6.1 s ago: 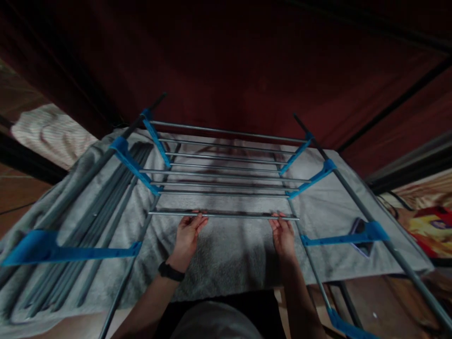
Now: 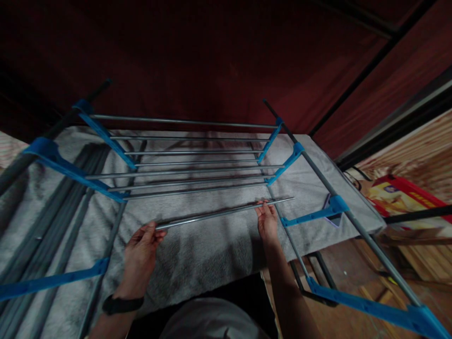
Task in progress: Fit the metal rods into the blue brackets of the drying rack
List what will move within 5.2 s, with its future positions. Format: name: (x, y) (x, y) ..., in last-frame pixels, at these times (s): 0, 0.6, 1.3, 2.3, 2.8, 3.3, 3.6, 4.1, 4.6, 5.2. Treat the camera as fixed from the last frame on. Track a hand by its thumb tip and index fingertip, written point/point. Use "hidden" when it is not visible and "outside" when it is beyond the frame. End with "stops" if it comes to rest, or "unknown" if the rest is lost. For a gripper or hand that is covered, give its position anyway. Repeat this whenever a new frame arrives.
silver metal rod: (226, 211) (231, 209) (233, 211) (234, 212) (213, 217) (202, 217) (197, 220) (188, 220) (185, 220) (192, 222)
left hand: (158, 220)/(153, 227) (164, 220)/(158, 224) (173, 223)/(171, 223) (177, 230)/(182, 228) (197, 225)/(202, 222) (196, 221)/(201, 218) (199, 223)/(205, 218) (198, 221)/(203, 218) (195, 223)/(200, 220) (201, 223)/(206, 222)
right hand: (264, 205)/(265, 205) (264, 205)/(266, 206) (264, 208)/(267, 206) (263, 207)/(265, 204) (247, 208)/(249, 205) (248, 207)/(249, 206) (247, 208)/(248, 207) (253, 207)/(254, 206) (263, 206)/(262, 204) (245, 209)/(247, 210)

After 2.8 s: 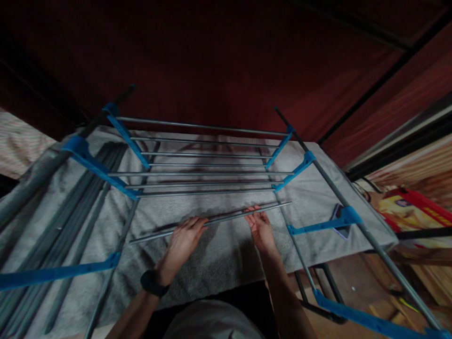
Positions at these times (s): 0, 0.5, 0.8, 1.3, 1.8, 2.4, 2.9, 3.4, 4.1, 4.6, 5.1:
silver metal rod: (220, 219) (210, 219) (204, 222) (196, 221) (193, 221) (200, 223) (203, 224) (205, 223) (209, 222) (214, 223) (223, 221)
left hand: (204, 227)/(209, 224) (203, 223)/(209, 220) (207, 224)/(212, 220) (205, 223)/(210, 220) (203, 224)/(207, 222) (209, 225)/(213, 224) (211, 226)/(216, 223) (207, 226)/(211, 225) (209, 227)/(211, 226) (216, 229)/(217, 225) (193, 227)/(198, 222)
right hand: (255, 212)/(256, 210) (255, 212)/(256, 211) (254, 212)/(255, 212) (261, 212)/(261, 211) (270, 212)/(269, 210) (252, 213)/(254, 215) (254, 215)/(255, 214) (255, 214)/(256, 216) (255, 214)/(257, 218) (245, 215)/(247, 217) unknown

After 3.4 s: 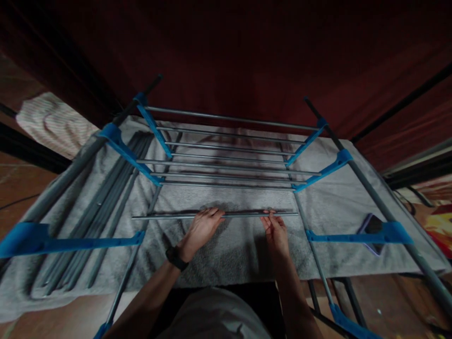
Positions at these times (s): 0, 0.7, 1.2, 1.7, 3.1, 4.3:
silver metal rod: (220, 215) (223, 214) (228, 216) (237, 215) (236, 212) (226, 209)
left hand: (221, 218)/(225, 217) (223, 219)/(225, 218) (230, 222)/(231, 218) (208, 217)/(213, 213) (175, 211)/(181, 207) (192, 213)/(202, 208)
right hand: (270, 213)/(272, 215) (271, 213)/(272, 216) (260, 212)/(262, 214) unknown

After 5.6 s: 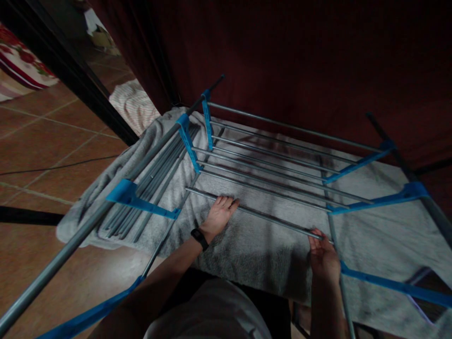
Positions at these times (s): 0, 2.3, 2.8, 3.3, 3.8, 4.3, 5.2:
silver metal rod: (249, 210) (254, 206) (258, 211) (257, 209) (257, 211) (256, 213) (259, 222)
left hand: (229, 209)/(238, 203) (211, 188)/(204, 189) (231, 200)/(225, 199) (234, 203)/(229, 207) (238, 209)/(240, 212) (239, 217)/(248, 214) (241, 225)/(253, 220)
right hand: (323, 238)/(323, 237) (314, 228)/(315, 228) (312, 230)/(312, 230) (312, 232)/(315, 232) unknown

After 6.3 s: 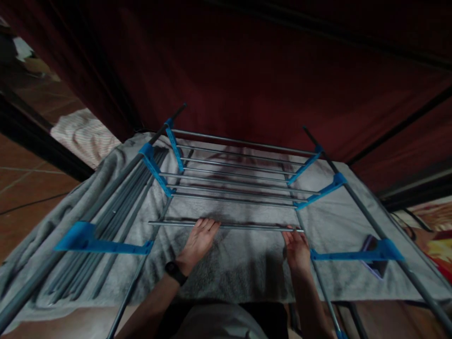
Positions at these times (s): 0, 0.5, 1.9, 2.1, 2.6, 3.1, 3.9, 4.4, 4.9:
silver metal rod: (227, 226) (226, 223) (256, 215) (259, 215) (274, 212) (285, 202) (310, 187) (293, 173) (260, 158)
left hand: (210, 231)/(222, 226) (212, 229)/(217, 225) (236, 222)/(237, 218) (239, 223)/(240, 219) (236, 226)/(236, 224) (245, 229)/(246, 228) (242, 220)/(241, 220) (246, 208)/(246, 207) (258, 183)/(254, 176)
right hand: (293, 230)/(297, 231) (295, 227)/(302, 226) (321, 206)/(317, 202) (313, 205)/(307, 201) (327, 194)/(319, 190) (279, 207)/(276, 202) (307, 189)/(303, 178) (277, 198)/(274, 190) (265, 205)/(259, 197)

